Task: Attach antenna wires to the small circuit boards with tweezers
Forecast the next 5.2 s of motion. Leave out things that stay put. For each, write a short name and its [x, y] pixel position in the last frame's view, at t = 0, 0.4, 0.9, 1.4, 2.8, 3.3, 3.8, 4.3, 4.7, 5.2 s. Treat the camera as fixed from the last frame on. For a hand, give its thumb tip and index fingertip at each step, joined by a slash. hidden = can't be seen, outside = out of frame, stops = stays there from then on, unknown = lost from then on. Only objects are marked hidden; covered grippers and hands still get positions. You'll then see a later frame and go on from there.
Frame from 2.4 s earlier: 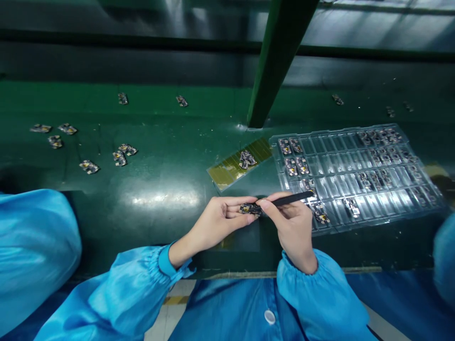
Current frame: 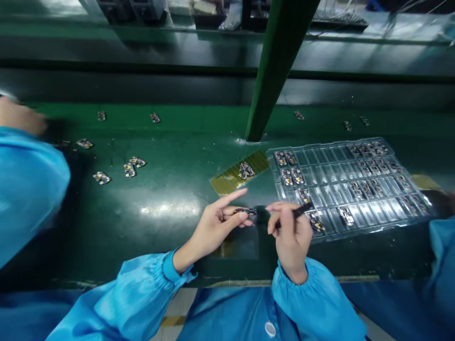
black tweezers: [293, 214] [268, 221] [258, 218] [253, 222] [369, 202] [345, 228] [266, 225] [274, 247] [261, 237] [261, 236]
small circuit board: [247, 211] [260, 214] [218, 98] [165, 116] stops
small circuit board: [248, 170] [248, 170] [248, 170] [248, 170] [246, 171] [258, 190] [252, 204] [245, 218] [243, 213] [246, 220]
left hand: [248, 216]/[250, 194] [247, 218]/[250, 213] [209, 99]/[204, 103] [236, 161]/[233, 159] [249, 176]/[245, 165] [256, 198]/[261, 181] [250, 222]/[259, 212] [244, 211]/[241, 215] [241, 211]/[240, 214] [245, 215]/[244, 218]
right hand: [282, 209]/[271, 211] [256, 214]/[254, 216] [252, 213]/[248, 217] [253, 222]/[245, 223] [355, 199]/[356, 196] [325, 220]/[324, 213] [253, 223]/[249, 219] [262, 247]/[254, 253] [244, 237]/[243, 236] [244, 236]/[242, 237]

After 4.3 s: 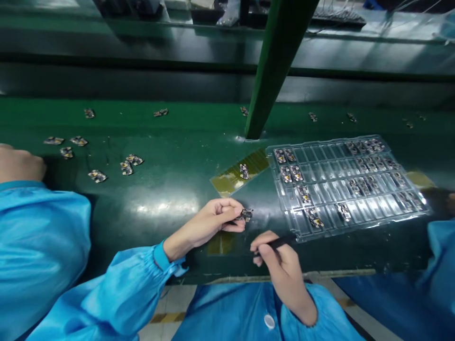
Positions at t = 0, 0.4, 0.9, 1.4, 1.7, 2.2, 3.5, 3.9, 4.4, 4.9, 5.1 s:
black tweezers: [274, 243] [261, 233] [261, 233] [259, 229] [259, 229] [262, 227] [281, 203] [279, 203] [280, 204] [280, 207] [280, 222]
small circuit board: [245, 215] [243, 209] [246, 216] [241, 279] [236, 265] [237, 264] [252, 214] [251, 214] [250, 214] [251, 214] [248, 211]
left hand: [244, 208]/[241, 212] [242, 208]/[241, 211] [246, 212]/[245, 215] [230, 268]/[235, 272] [226, 259]/[231, 264] [227, 258]/[232, 263] [250, 222]/[250, 206] [249, 223]/[250, 207] [249, 222]/[250, 207] [247, 217]/[247, 207] [245, 214]/[244, 204]
right hand: [262, 243]/[254, 249] [245, 234]/[243, 232] [244, 233]/[243, 234] [243, 230]/[243, 231] [244, 229]/[243, 231] [245, 227]/[246, 229] [261, 202]/[264, 204] [260, 202]/[263, 204] [259, 202]/[263, 205] [258, 206]/[260, 207] [255, 217]/[258, 214]

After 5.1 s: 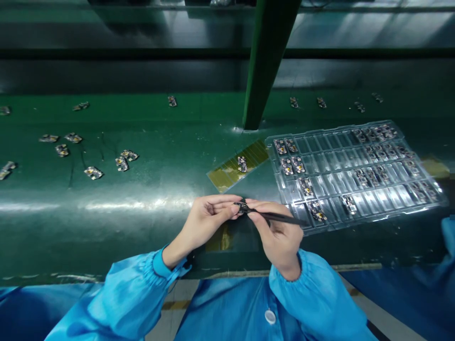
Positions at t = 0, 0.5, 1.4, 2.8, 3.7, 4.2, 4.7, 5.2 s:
black tweezers: [277, 218] [280, 244] [259, 211] [246, 211] [372, 205] [356, 204] [373, 204] [322, 218]
small circuit board: [242, 207] [244, 208] [240, 210] [197, 102] [164, 103] stops
small circuit board: [349, 204] [349, 204] [349, 204] [349, 204] [349, 204] [343, 199] [356, 196] [262, 209]
left hand: [242, 210]/[241, 199] [241, 208]/[240, 198] [242, 213]/[238, 207] [194, 92]/[189, 90] [256, 212]/[265, 207] [255, 210]/[263, 207] [251, 202]/[257, 198] [262, 213]/[263, 209]
right hand: [251, 212]/[254, 210] [250, 231]/[254, 229] [246, 208]/[245, 214] [243, 210]/[238, 214] [362, 202]/[359, 198] [352, 207]/[351, 197] [366, 205]/[363, 195] [282, 221]/[260, 214]

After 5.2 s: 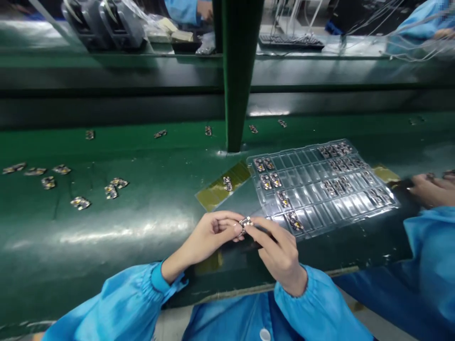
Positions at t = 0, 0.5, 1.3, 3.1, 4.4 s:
black tweezers: [299, 228] [248, 248] [244, 247] [359, 235] [269, 209]
small circuit board: [245, 224] [240, 213] [243, 216] [242, 225] [239, 225]
left hand: [244, 229]/[246, 224] [238, 218]/[239, 212] [239, 222]/[241, 215] [237, 228]/[241, 222] [240, 231]/[240, 222]
right hand: [262, 234]/[242, 230] [236, 249]/[232, 251] [229, 251]/[228, 251] [366, 229]/[368, 229] [251, 211]/[255, 213]

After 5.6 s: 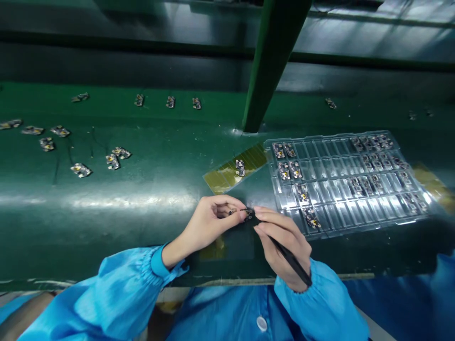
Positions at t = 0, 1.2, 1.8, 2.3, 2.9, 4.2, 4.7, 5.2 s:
black tweezers: [288, 256] [286, 225] [294, 225] [304, 233] [267, 210] hidden hidden hidden
small circuit board: [248, 214] [244, 216] [245, 216] [235, 214] [239, 211] [198, 100] [214, 95] [214, 95]
left hand: [249, 215]/[246, 212] [247, 216]/[251, 210] [246, 213]/[247, 211] [243, 211]/[234, 204] [246, 217]/[246, 208] [199, 101]/[195, 95] [279, 149]/[284, 151] [367, 190]/[370, 179]
right hand: [258, 230]/[256, 230] [259, 220]/[262, 218] [267, 221]/[269, 220] [284, 225]/[274, 230] [246, 210]/[246, 206] [346, 101]/[348, 95] outside outside

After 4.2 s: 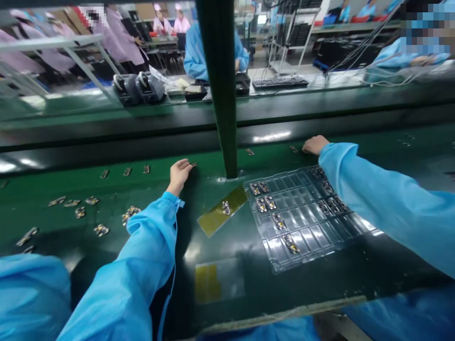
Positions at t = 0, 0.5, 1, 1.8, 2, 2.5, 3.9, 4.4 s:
black tweezers: hidden hidden hidden hidden [391, 211] [382, 219] [448, 197] [251, 210]
bunch of small circuit boards: [380, 214] [380, 214] [380, 214] [380, 214] [380, 214] [380, 214] [402, 199] [232, 222]
left hand: [194, 163]/[192, 160] [247, 191]/[251, 191] [332, 210]/[333, 200] [357, 254]/[366, 240] [348, 246]/[359, 232] [351, 242]/[351, 237] [385, 154]/[375, 168] [208, 186]/[210, 192]
right hand: [298, 145]/[299, 141] [433, 121]/[383, 140] [453, 184]/[442, 196] unknown

